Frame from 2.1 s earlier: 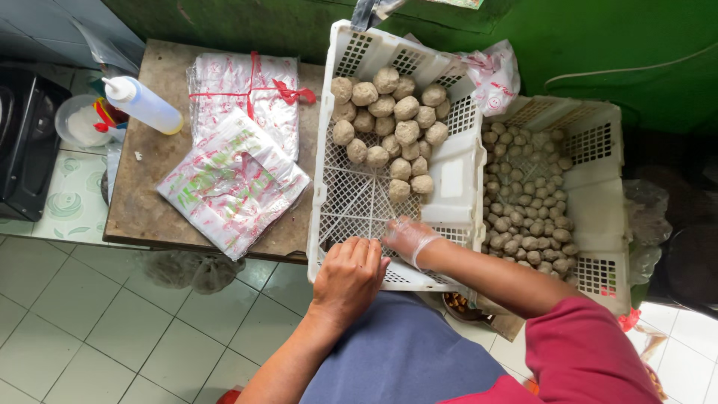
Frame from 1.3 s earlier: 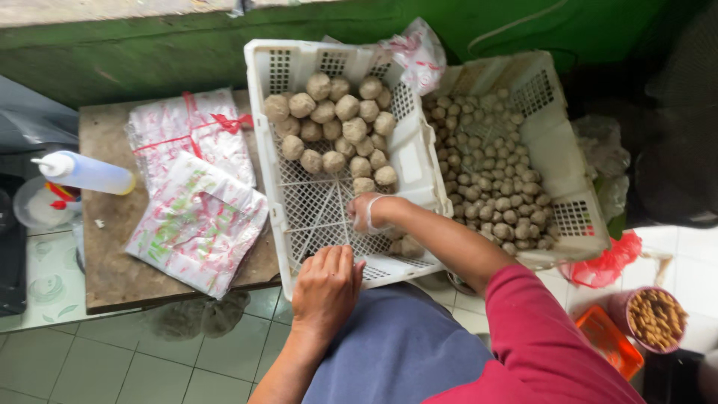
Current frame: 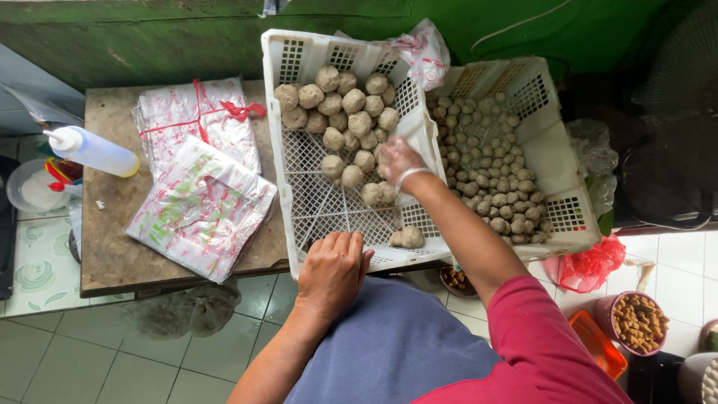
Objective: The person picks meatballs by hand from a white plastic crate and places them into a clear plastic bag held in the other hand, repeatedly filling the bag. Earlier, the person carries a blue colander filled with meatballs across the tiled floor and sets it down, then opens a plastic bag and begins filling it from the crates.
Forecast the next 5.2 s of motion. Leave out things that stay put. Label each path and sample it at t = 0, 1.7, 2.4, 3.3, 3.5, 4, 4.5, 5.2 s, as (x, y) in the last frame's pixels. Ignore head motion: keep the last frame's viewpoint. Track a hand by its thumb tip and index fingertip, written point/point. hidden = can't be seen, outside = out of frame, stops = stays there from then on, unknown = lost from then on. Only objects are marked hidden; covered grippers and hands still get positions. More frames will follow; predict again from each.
blue plastic colander: hidden outside outside outside outside outside outside (533, 191)
batch of steaming meatballs: hidden outside outside outside outside outside (563, 391) (479, 169)
left hand: (370, 252)/(355, 241) (338, 316)/(348, 302) (404, 402)/(405, 371) outside outside outside outside (398, 292)/(386, 269)
right hand: (379, 164)/(380, 141) (442, 294)/(457, 286) outside outside outside outside outside (615, 74)/(624, 50)

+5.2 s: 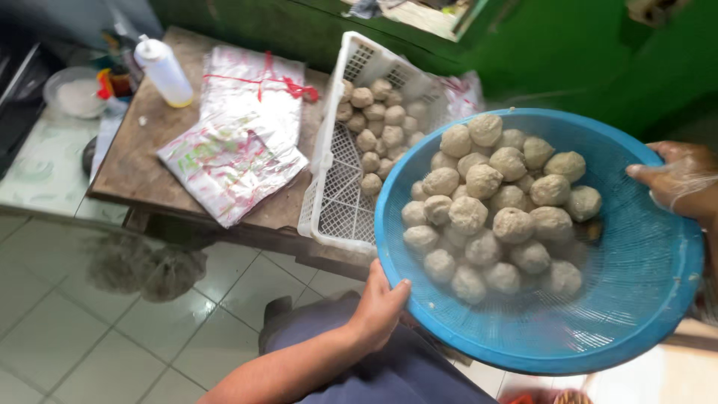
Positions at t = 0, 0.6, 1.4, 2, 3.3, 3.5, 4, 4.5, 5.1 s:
blue plastic colander: (536, 239) (504, 170) (513, 160) (518, 150) (563, 175) (581, 214) outside outside outside
batch of steaming meatballs: (498, 206) (432, 178) (438, 181) (415, 172) (373, 183) (373, 183) (373, 183) hidden hidden
left hand: (408, 280)/(401, 260) (415, 262)/(426, 258) (406, 259)/(418, 252) (402, 253)/(415, 249) (460, 276)/(473, 284) (458, 284)/(466, 286) (440, 350)/(448, 324) (350, 347)/(357, 352) outside
right hand: (624, 166)/(634, 152) (543, 68)/(549, 42) (571, 52)/(566, 42) (559, 46)/(553, 39) (549, 125)/(543, 107) (580, 175)/(580, 153) outside outside outside

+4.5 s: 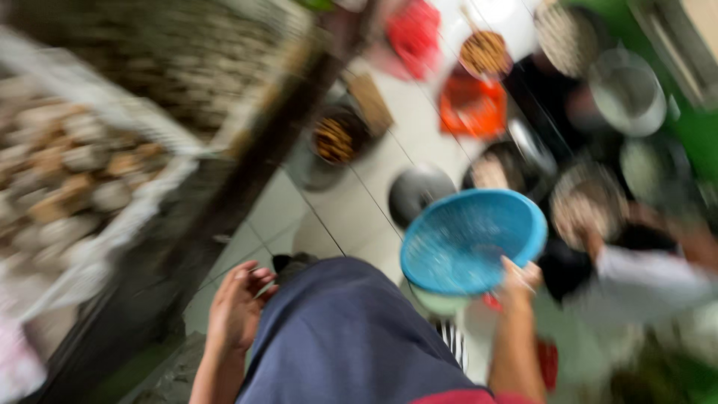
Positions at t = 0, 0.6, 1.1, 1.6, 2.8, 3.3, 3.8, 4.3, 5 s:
blue plastic colander: (473, 241) (454, 317) (459, 277) (459, 277) hidden hidden hidden hidden hidden
left hand: (243, 271)/(256, 262) (306, 271)/(317, 271) (260, 253)/(263, 246) (76, 234)/(31, 231) (48, 242)/(14, 258) (35, 252)/(4, 253) (26, 260)/outside outside outside
right hand: (503, 251)/(513, 251) (491, 327)/(494, 329) (444, 317)/(449, 311) (426, 280)/(432, 276) (54, 76)/(18, 61) (184, 106)/(162, 98) (31, 166)/outside (54, 244)/(2, 248) (64, 184)/(38, 168)

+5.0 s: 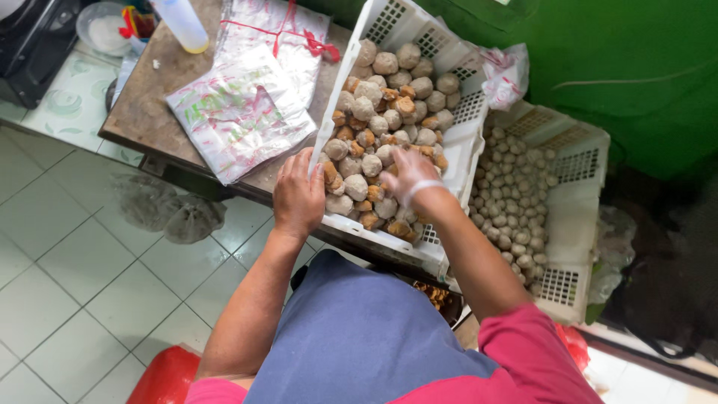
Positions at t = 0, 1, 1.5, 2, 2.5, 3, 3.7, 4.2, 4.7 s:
left hand: (320, 166)/(312, 148) (286, 181)/(281, 171) (286, 170)/(283, 163) (266, 162)/(269, 153) (269, 153)/(271, 153) (266, 147)/(263, 143) (255, 113)/(246, 111) (261, 127)/(254, 132) (254, 129)/(250, 120)
right hand: (385, 178)/(391, 155) (475, 236)/(480, 214) (443, 181)/(447, 148) (495, 252)/(506, 241) (511, 253)/(518, 251) (504, 250)/(511, 247) (498, 249)/(508, 244) (487, 207)/(492, 202) (259, 128)/(259, 124)

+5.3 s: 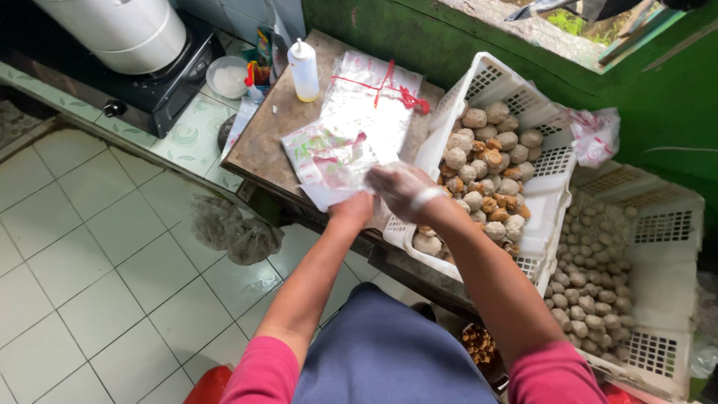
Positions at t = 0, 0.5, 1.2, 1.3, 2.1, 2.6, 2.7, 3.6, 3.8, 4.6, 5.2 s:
clear plastic bag with red print: (346, 182) (504, 334) (624, 381) (624, 356) (602, 369) (570, 390) (557, 384) (551, 335) (562, 337) (523, 237) (534, 285)
left hand: (375, 184)/(367, 167) (365, 206)/(364, 188) (544, 361)/(548, 345) (567, 368)/(550, 358) (551, 332)/(530, 291) (557, 385)/(620, 353) (565, 392)/(631, 354) (552, 326)/(544, 303) (556, 327)/(549, 313) (561, 292)/(562, 290) (488, 272)/(470, 252)
right hand: (383, 184)/(374, 181) (692, 362)/(654, 333) (703, 379)/(682, 367) (712, 358)/(691, 346) outside (574, 398)/(606, 349) (559, 393)/(551, 349) (578, 336)/(583, 326) (610, 331)/(606, 323) (568, 287)/(553, 275) (609, 290)/(586, 272)

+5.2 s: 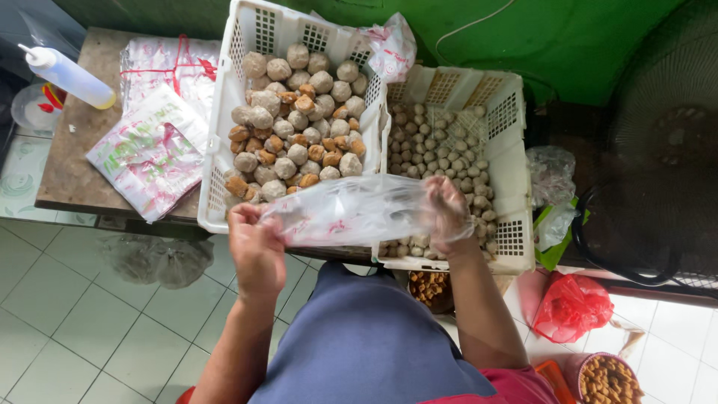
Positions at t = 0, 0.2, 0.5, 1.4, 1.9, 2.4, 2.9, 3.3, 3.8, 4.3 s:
clear plastic bag with red print: (350, 211) (366, 230) (363, 215) (334, 221) (309, 231) (349, 218) (351, 216) (350, 201) (348, 209) (342, 214)
left hand: (277, 215)/(259, 202) (337, 234)/(307, 180) (329, 204)/(328, 190) (324, 229)/(322, 193) (293, 246)/(299, 206) (319, 214)/(305, 188) (342, 225)/(321, 185) (314, 204)/(322, 175) (320, 214)/(315, 186) (324, 208)/(329, 214)
right hand: (429, 190)/(421, 181) (404, 226)/(419, 201) (395, 185)/(407, 167) (377, 259)/(391, 251) (323, 230)/(334, 177) (380, 215)/(387, 190) (366, 238)/(378, 221) (324, 232)/(326, 206) (362, 240)/(364, 230) (368, 189)/(375, 162)

